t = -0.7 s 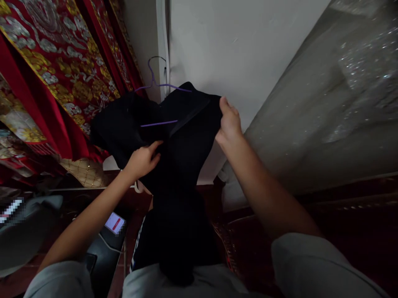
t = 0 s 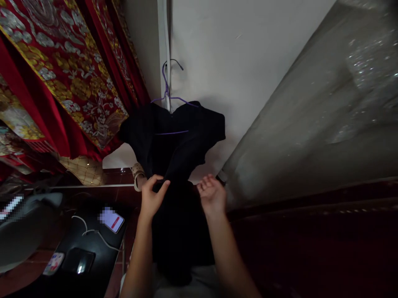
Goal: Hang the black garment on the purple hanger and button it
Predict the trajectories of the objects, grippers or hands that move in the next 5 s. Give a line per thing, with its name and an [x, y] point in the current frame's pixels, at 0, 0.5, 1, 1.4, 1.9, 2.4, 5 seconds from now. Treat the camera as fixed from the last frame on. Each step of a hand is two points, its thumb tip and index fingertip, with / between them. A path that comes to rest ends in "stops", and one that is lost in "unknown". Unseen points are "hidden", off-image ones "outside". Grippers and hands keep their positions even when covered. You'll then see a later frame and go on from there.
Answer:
black garment: [171, 170] [170, 172] [174, 169] [177, 166] [178, 167] [179, 165] [166, 190]
left hand: [166, 180]/[164, 181] [165, 184]/[168, 179] [164, 178]/[167, 176] [172, 162]/[176, 161] [179, 176]/[181, 175] [182, 167]/[183, 167] [134, 151]/[134, 138]
right hand: [211, 175]/[211, 174] [166, 186]/[168, 183] [171, 183]/[169, 183] [180, 178]/[179, 176] [183, 177]/[183, 180] [187, 171]/[189, 178] [175, 153]/[175, 152]

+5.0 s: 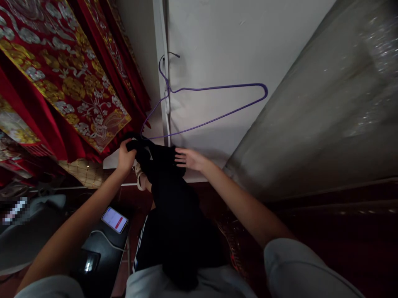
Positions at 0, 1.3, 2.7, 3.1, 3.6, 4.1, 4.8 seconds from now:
black garment: [169, 190] [173, 186] [183, 165] [185, 165] [158, 191] [174, 161] [174, 167]
purple hanger: [170, 95] [170, 95] [164, 91] [125, 99] [146, 140] [168, 77] [172, 94]
left hand: [135, 151]/[134, 137] [136, 170]/[128, 177] [143, 105]/[139, 108] [128, 106]/[133, 111] [169, 137]/[169, 112] [154, 150]/[148, 134] [172, 181]/[171, 182]
right hand: [176, 152]/[177, 150] [189, 125]/[189, 128] unknown

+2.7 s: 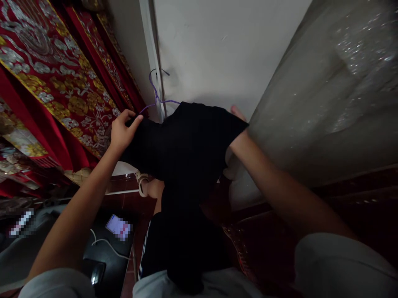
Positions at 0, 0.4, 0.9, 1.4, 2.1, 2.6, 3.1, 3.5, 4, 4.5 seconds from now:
black garment: [182, 170] [184, 170] [158, 195] [173, 166] [173, 172] [171, 174] [171, 174] [168, 174] [166, 173] [173, 173]
purple hanger: [159, 103] [124, 112] [144, 148] [162, 91] [163, 108] stops
left hand: [140, 116]/[137, 119] [127, 118]/[132, 121] [164, 145]/[163, 122] [152, 156]/[146, 142] [172, 185]/[170, 186] [173, 190]/[163, 185] [178, 194]/[175, 190] [170, 194]/[169, 196] [172, 192]/[169, 194] [186, 212]/[186, 215]

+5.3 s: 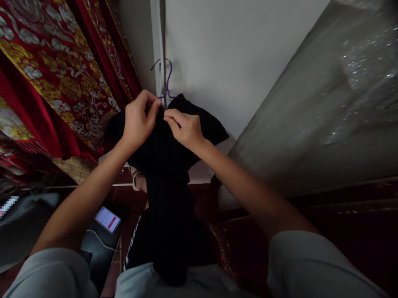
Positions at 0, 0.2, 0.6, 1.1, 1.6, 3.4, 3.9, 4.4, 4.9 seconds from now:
black garment: [168, 170] [162, 171] [167, 187] [166, 186] [163, 182] [173, 165] [182, 161] [186, 150] [140, 172]
purple hanger: [167, 96] [167, 96] [167, 96] [167, 96] [167, 96] [167, 96] [166, 94] [174, 72] [115, 125]
left hand: [161, 95]/[156, 103] [110, 82]/[111, 92] [138, 157]/[132, 161] [158, 150]/[163, 161] unknown
right hand: [164, 118]/[160, 118] [159, 141]/[157, 141] [158, 165]/[158, 161] [164, 142]/[165, 145] [178, 132]/[182, 135] [225, 107]/[225, 110] unknown

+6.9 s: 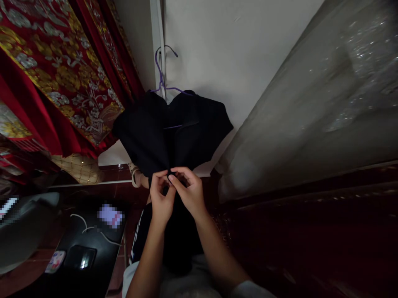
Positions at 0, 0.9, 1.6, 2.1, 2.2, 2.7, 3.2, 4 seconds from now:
black garment: [170, 161] [174, 163] [172, 160] [171, 152] [176, 157] [173, 156] [172, 170] [174, 171]
left hand: [176, 183]/[167, 173] [173, 184]/[170, 185] [174, 148]/[169, 150] [180, 170]/[179, 168] [175, 146]/[173, 135] [152, 96]/[148, 101] unknown
right hand: [171, 175]/[171, 171] [177, 177]/[178, 176] [167, 137]/[169, 140] [177, 82]/[179, 88] [175, 89]/[178, 94] [167, 122]/[163, 123] [170, 155]/[170, 157] [177, 120]/[174, 118]

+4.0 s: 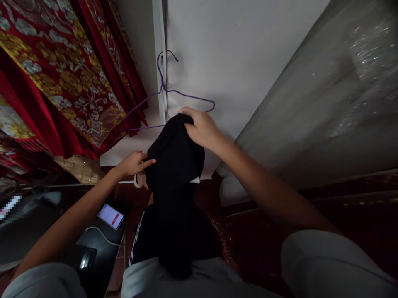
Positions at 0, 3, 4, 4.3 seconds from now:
black garment: [174, 174] [172, 155] [162, 162] [177, 162]
purple hanger: [164, 94] [194, 70] [170, 95] [170, 95]
left hand: [158, 163]/[148, 168] [110, 128]/[133, 133] [142, 178]/[124, 168] [179, 189]/[174, 175]
right hand: [178, 123]/[174, 121] [206, 121]/[220, 93] [170, 181]/[171, 183] [174, 179]/[176, 181]

